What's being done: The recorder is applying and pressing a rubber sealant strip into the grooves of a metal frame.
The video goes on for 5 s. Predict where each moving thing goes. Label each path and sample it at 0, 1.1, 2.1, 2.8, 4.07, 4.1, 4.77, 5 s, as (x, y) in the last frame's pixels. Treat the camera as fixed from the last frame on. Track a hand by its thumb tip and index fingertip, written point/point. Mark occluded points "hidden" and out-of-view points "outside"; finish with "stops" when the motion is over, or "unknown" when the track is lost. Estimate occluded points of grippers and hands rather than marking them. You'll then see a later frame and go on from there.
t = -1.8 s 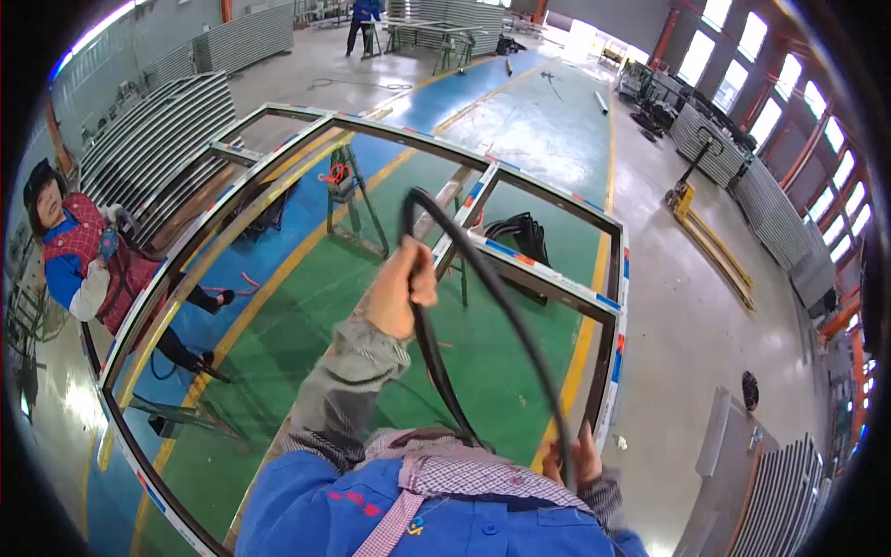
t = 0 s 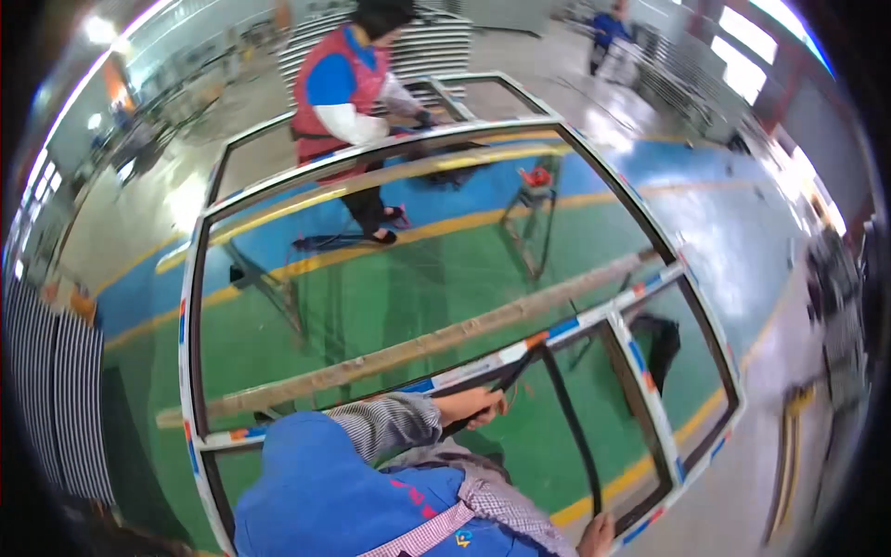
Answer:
black rubber seal strip: (546, 355) (612, 355) (633, 405) (608, 360) (626, 370) (627, 371) (621, 369) (620, 368)
left hand: (509, 391)/(510, 414) (581, 373)/(574, 389) (629, 381)/(625, 387) (627, 384)/(622, 392) (638, 391)/(629, 396) (638, 391)/(629, 397) (633, 384)/(630, 386) (632, 383)/(630, 387)
right hand: (600, 521)/(605, 513) (649, 479)/(647, 479) (654, 455)/(649, 462) (636, 383)/(652, 364) (640, 397)/(657, 372) (640, 396)/(656, 372) stops

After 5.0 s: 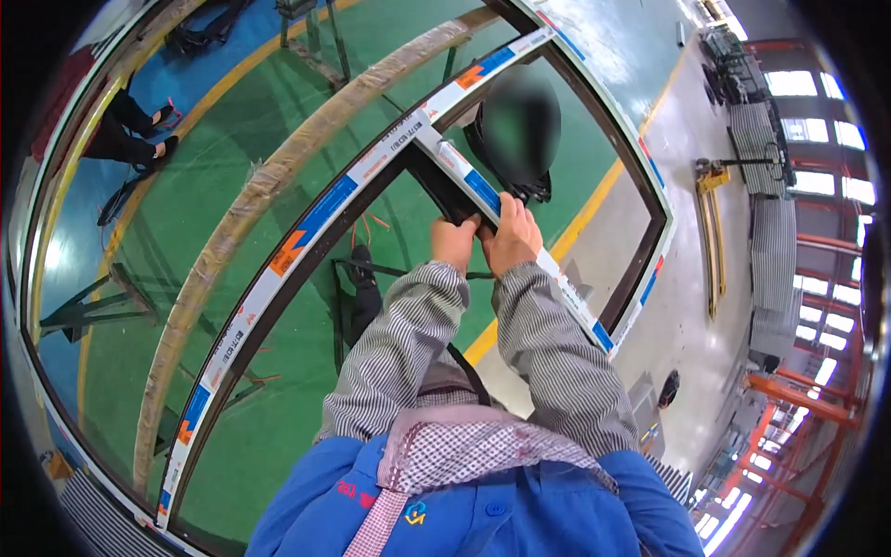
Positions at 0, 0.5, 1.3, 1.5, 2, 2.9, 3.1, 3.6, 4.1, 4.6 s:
black rubber seal strip: (448, 198) (398, 186) (394, 179) (403, 177) (398, 174) (393, 175) (398, 175) (415, 248) (323, 263) (258, 327)
left hand: (477, 218)/(475, 223) (395, 222)/(390, 193) (388, 207)/(382, 192) (397, 197)/(392, 177) (394, 184)/(397, 178) (387, 186)/(385, 170) (390, 186)/(391, 171) (374, 170)/(389, 183) (292, 378)/(311, 375) (256, 378)/(243, 370)
right hand: (487, 228)/(505, 195) (473, 219)/(496, 189) (440, 176)/(461, 162) (439, 174)/(459, 157) (427, 161)/(444, 143) (420, 158)/(439, 146) (422, 160)/(440, 150) (416, 274)/(420, 261) (322, 287)/(302, 314) (282, 290)/(284, 293)

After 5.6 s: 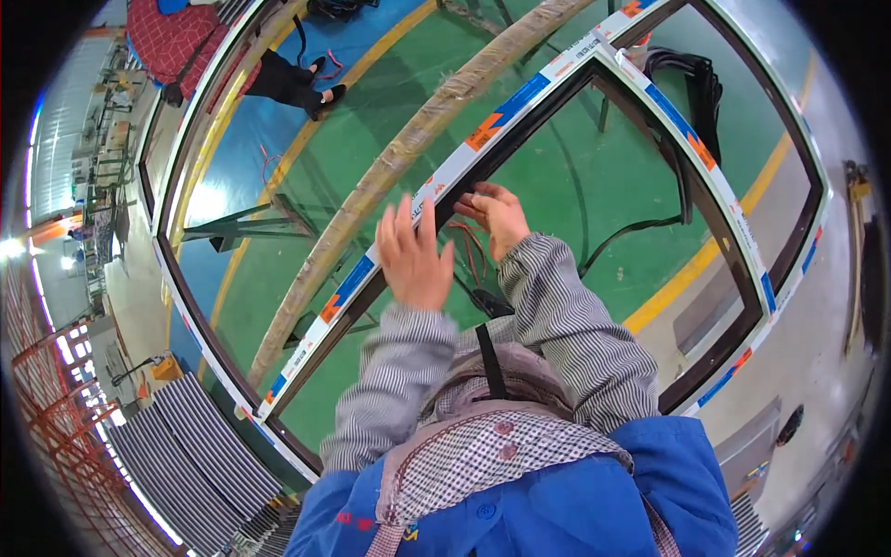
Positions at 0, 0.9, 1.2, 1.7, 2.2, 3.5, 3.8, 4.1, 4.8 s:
black rubber seal strip: (457, 201) (467, 195) (483, 171) (453, 222) (454, 294) (276, 420) (277, 406) (279, 408) (287, 399)
left hand: (448, 241)/(425, 199) (453, 200)/(438, 154) (465, 172)/(453, 149) (434, 261)/(434, 244) (434, 366)/(433, 358) (303, 438)/(313, 428) (303, 429)/(311, 419) (305, 431)/(311, 422) (292, 382)/(299, 380)
right hand: (473, 194)/(473, 185) (470, 180)/(455, 158) (487, 160)/(467, 140) (489, 179)/(446, 147) (372, 324)/(346, 317) (301, 399)/(297, 390) (300, 385)/(297, 377) (302, 388)/(296, 381) (285, 394)/(268, 393)

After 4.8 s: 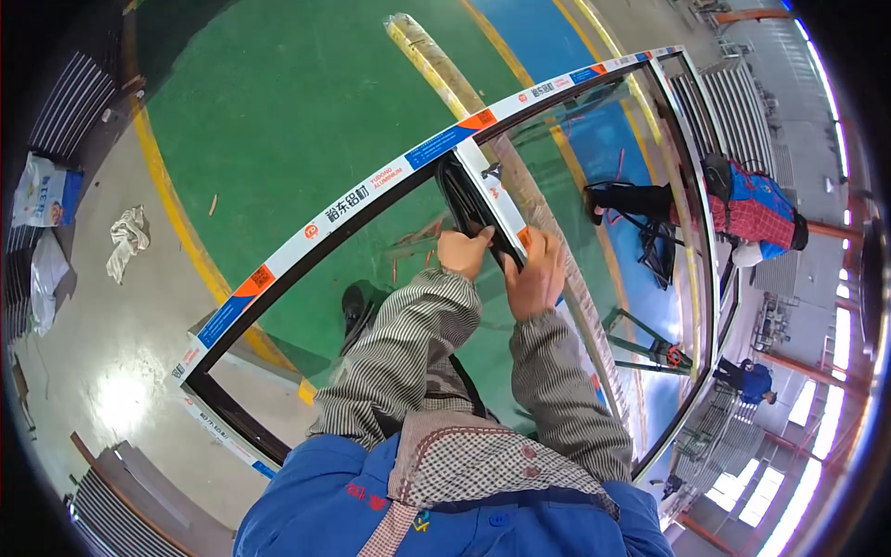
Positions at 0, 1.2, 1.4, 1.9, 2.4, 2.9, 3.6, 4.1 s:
black rubber seal strip: (459, 199) (439, 196) (424, 189) (421, 192) (433, 193) (417, 184) (394, 239) (306, 315)
left hand: (489, 228)/(483, 235) (432, 231)/(423, 206) (411, 215)/(413, 198) (411, 207)/(417, 202) (420, 219)/(428, 210) (404, 202)/(407, 190) (387, 186)/(396, 196) (299, 370)/(294, 362)
right hand: (511, 254)/(530, 232) (491, 212)/(514, 198) (483, 203)/(506, 188) (477, 190)/(501, 180) (468, 178)/(492, 170) (458, 165)/(481, 150) (397, 289)/(395, 287) (342, 251)/(321, 274)

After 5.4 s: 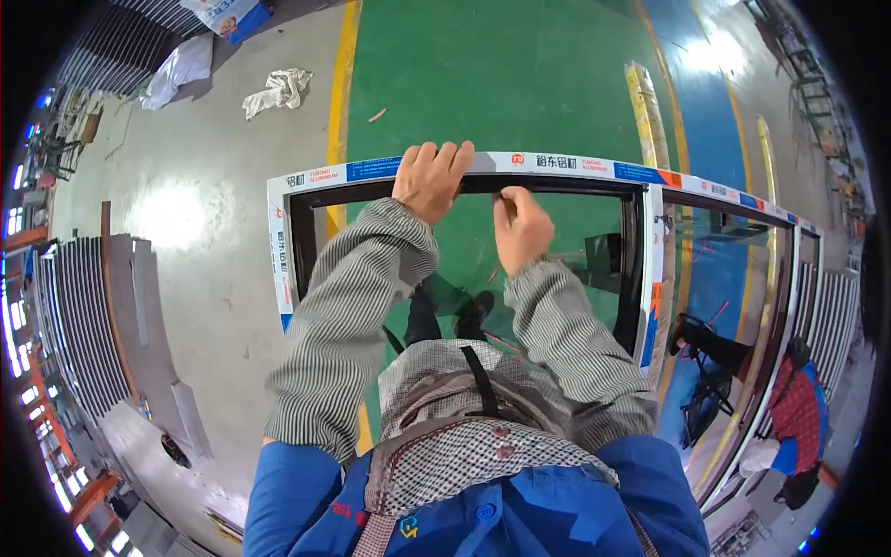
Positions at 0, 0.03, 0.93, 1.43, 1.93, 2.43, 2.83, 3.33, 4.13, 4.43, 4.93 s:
black rubber seal strip: (484, 187) (481, 187) (359, 252) (333, 212) (342, 204) (348, 207) (337, 211) (338, 213) (387, 343) (356, 353) (353, 351)
left hand: (456, 172)/(467, 145) (457, 174)/(466, 147) (381, 301)/(362, 298) (335, 248)/(350, 245) (344, 230)/(360, 226) (351, 224)/(368, 219) (344, 231)/(360, 241) (327, 230)/(331, 217) (383, 402)/(387, 400) (362, 398)/(357, 403) (358, 399)/(350, 403)
right hand: (493, 199)/(502, 184) (494, 201)/(504, 178) (393, 236)/(350, 218) (382, 205)/(342, 190) (383, 210)/(351, 188) (331, 185)/(320, 152) (323, 186)/(317, 161) (324, 184)/(324, 162) (340, 310)/(347, 334) (329, 334)/(334, 334) (327, 333)/(333, 331)

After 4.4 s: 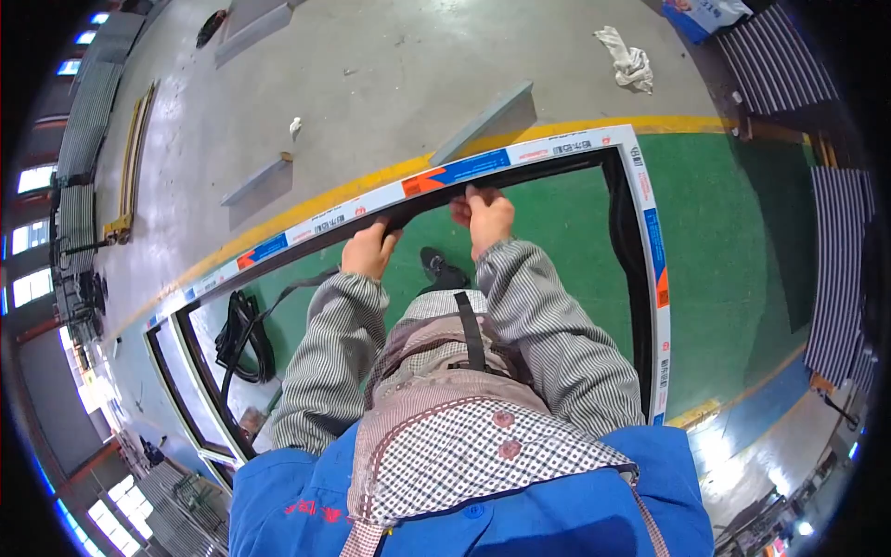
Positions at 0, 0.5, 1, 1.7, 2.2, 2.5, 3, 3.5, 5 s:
black rubber seal strip: (425, 205) (428, 203) (466, 190) (470, 192) (297, 288) (257, 338) (240, 329) (166, 368) (170, 330)
left hand: (398, 234)/(385, 227) (398, 231)/(385, 220) (441, 189)/(443, 151) (458, 186)/(450, 149) (484, 176)/(484, 153) (302, 298)/(280, 281) (271, 335)/(272, 338) (179, 387)/(177, 379) (209, 341)/(210, 335)
right hand: (468, 188)/(467, 193) (470, 187)/(472, 191) (474, 192)/(471, 189) (476, 183)/(463, 154) (502, 177)/(504, 142) (496, 189)/(491, 148) (303, 286)/(287, 259) (214, 329)/(203, 302) (226, 307)/(219, 297)

